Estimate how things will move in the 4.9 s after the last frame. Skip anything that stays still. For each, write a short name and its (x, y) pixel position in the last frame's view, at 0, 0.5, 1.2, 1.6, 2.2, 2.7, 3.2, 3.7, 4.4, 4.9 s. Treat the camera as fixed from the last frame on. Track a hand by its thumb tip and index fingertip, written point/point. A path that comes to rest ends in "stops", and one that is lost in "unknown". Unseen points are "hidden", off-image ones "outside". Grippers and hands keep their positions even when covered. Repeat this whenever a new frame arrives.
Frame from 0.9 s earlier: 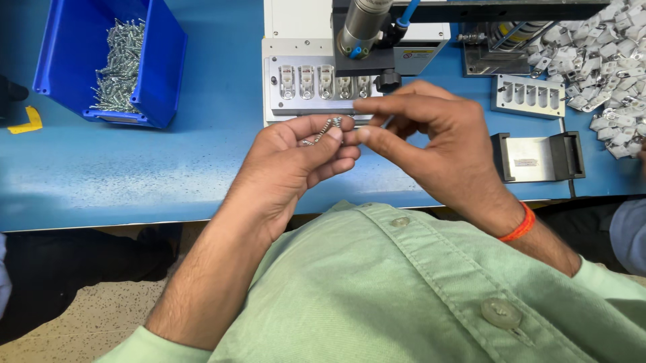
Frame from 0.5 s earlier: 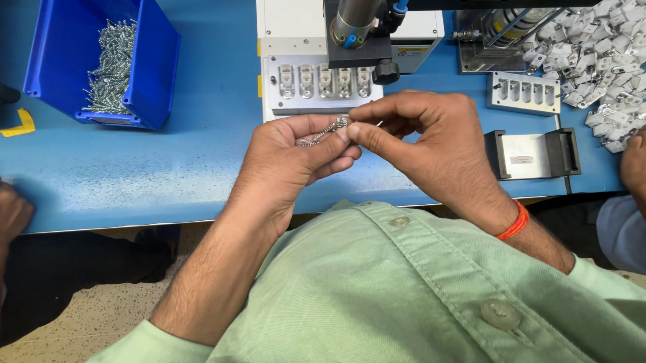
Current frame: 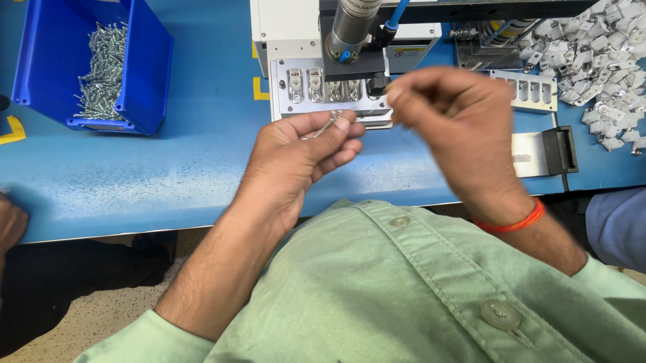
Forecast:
bunch of silver screws: (325, 125) (313, 124) (330, 150) (316, 150) (309, 154) (310, 153) (319, 147) (318, 146) (316, 137) (314, 138)
silver screw: (384, 91) (405, 57) (349, 125) (411, 55) (398, 73) (426, 56) (409, 71) (406, 76) (431, 62) (389, 65)
left hand: (347, 121)/(356, 120) (324, 120)/(342, 118) (336, 121)/(356, 123) (321, 124)/(341, 124) (312, 126)/(334, 128) (313, 126)/(332, 127) (326, 124)/(341, 121) (324, 125)/(338, 121) (325, 135)/(334, 126) (328, 133)/(332, 129)
right hand: (397, 96)/(394, 92) (421, 50)/(420, 49) (356, 127)/(360, 114) (421, 53)/(421, 49) (400, 73)/(400, 68) (441, 55)/(438, 59) (418, 71)/(420, 68) (418, 75)/(423, 79) (446, 62)/(441, 67) (403, 64)/(402, 63)

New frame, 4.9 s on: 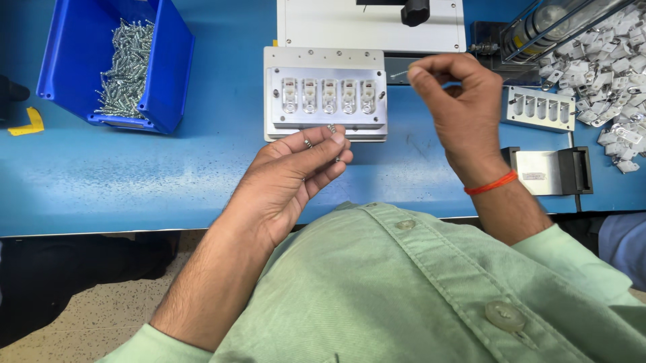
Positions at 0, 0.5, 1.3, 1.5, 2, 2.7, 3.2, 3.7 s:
bunch of silver screws: (322, 143) (312, 142) (311, 137) (310, 141) (290, 132) (295, 143) (302, 142) (293, 157)
silver screw: (400, 74) (370, 86) hidden hidden hidden hidden hidden hidden
silver screw: hidden hidden (329, 126) (333, 127) (362, 78) (347, 94) hidden hidden
silver screw: hidden hidden hidden hidden hidden (321, 127) (332, 129) (327, 90)
left hand: (336, 139)/(340, 135) (329, 138)/(331, 137) (335, 138)/(337, 135) (343, 140)/(345, 135) (317, 123)/(322, 118) (321, 140)/(327, 129) (330, 137)/(333, 127) (299, 132)/(309, 119)
right hand: (414, 74)/(413, 73) (379, 83)/(383, 80) (357, 102)/(363, 87) (338, 128)/(348, 118) (366, 74)/(368, 68) (348, 94)/(353, 82) (344, 119)/(341, 114) (334, 92)/(338, 84)

